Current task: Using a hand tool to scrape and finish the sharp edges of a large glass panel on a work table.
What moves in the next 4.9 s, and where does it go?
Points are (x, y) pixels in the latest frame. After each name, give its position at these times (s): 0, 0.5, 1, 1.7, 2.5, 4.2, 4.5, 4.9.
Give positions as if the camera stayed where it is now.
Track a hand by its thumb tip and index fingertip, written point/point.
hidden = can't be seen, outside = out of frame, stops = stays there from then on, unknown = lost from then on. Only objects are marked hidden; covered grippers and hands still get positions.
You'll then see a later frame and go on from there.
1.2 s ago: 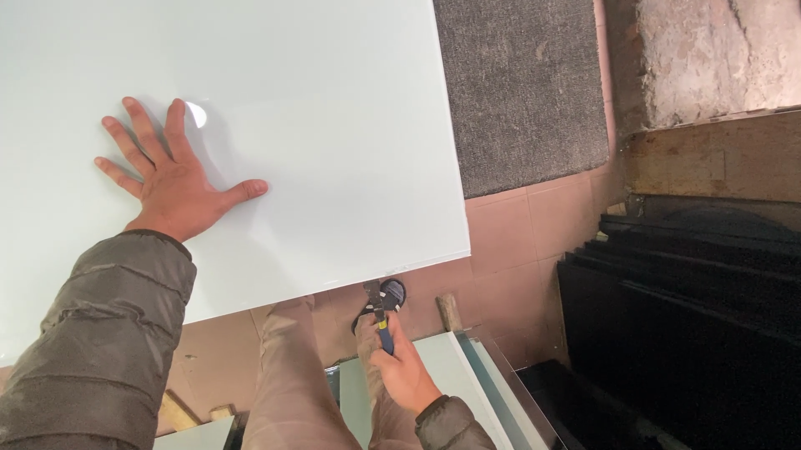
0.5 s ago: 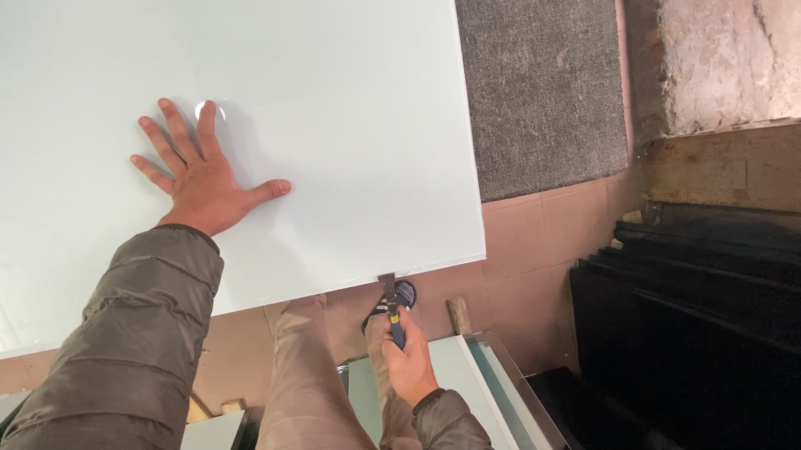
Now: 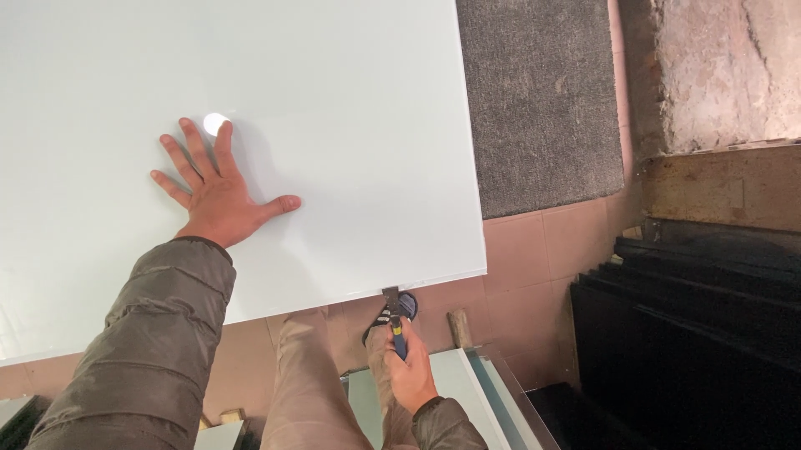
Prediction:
blue-handled glass pliers: (396, 323) (395, 322) (394, 324) (372, 327) (399, 322) (394, 432) (400, 415) (410, 364)
right hand: (392, 350)/(386, 342) (392, 348)/(384, 338) (383, 360)/(376, 339) (369, 355)/(364, 350) (392, 353)/(386, 338) (378, 445)/(385, 443) (390, 435)/(396, 436) (396, 397)/(405, 386)

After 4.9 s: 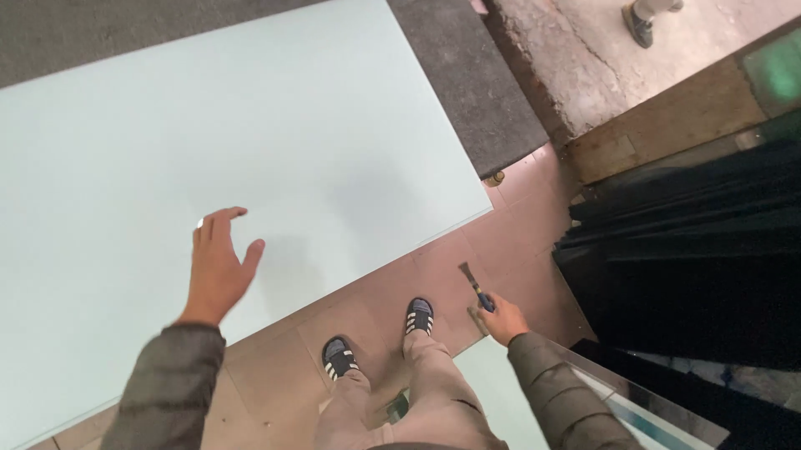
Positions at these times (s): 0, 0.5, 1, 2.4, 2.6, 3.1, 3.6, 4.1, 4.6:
blue-handled glass pliers: (478, 289) (416, 295) (421, 281) (420, 283) (418, 281) (393, 295) (394, 296) (395, 296) hidden
left hand: (260, 245)/(244, 215) (257, 250)/(197, 217) (259, 252)/(196, 219) (255, 251)/(195, 218) (254, 250)/(192, 218) (255, 249)/(194, 216) stops
right hand: (479, 312)/(480, 308) (417, 316)/(402, 300) (421, 305)/(410, 289) (420, 305)/(420, 301) (418, 305)/(415, 298) (393, 318)/(392, 314) (392, 317)/(390, 313) (393, 313)/(387, 308) (378, 279)/(378, 269)

